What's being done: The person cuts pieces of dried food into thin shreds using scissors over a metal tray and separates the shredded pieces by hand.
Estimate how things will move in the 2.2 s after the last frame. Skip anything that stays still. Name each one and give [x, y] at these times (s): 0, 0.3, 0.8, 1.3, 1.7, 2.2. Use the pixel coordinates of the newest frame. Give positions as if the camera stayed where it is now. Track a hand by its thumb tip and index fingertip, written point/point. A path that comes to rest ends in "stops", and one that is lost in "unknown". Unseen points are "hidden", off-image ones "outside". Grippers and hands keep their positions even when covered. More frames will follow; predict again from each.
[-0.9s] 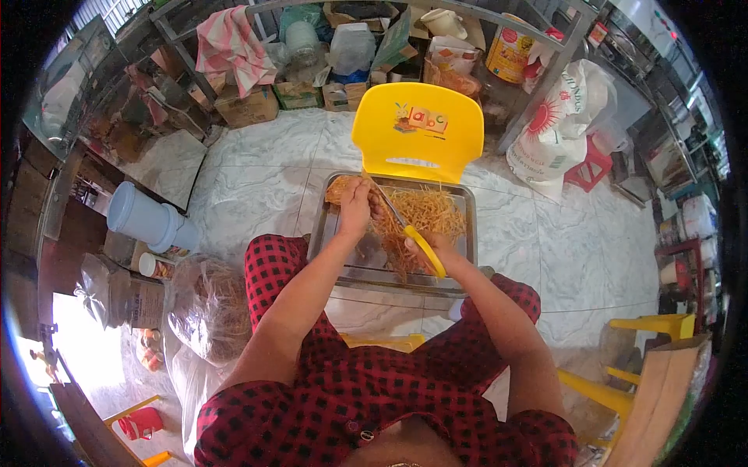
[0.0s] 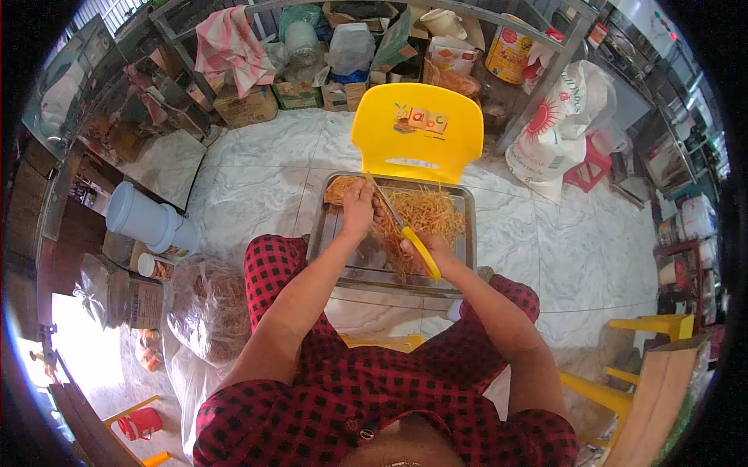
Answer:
orange-brown piece of dried food: [378, 208] [386, 213] [386, 213] [394, 218] [380, 207] [378, 207]
left hand: [369, 183]/[373, 191] [380, 191]/[385, 197] [383, 193]/[388, 199] [391, 197]/[395, 204] [375, 183]/[378, 192] [372, 181]/[375, 190]

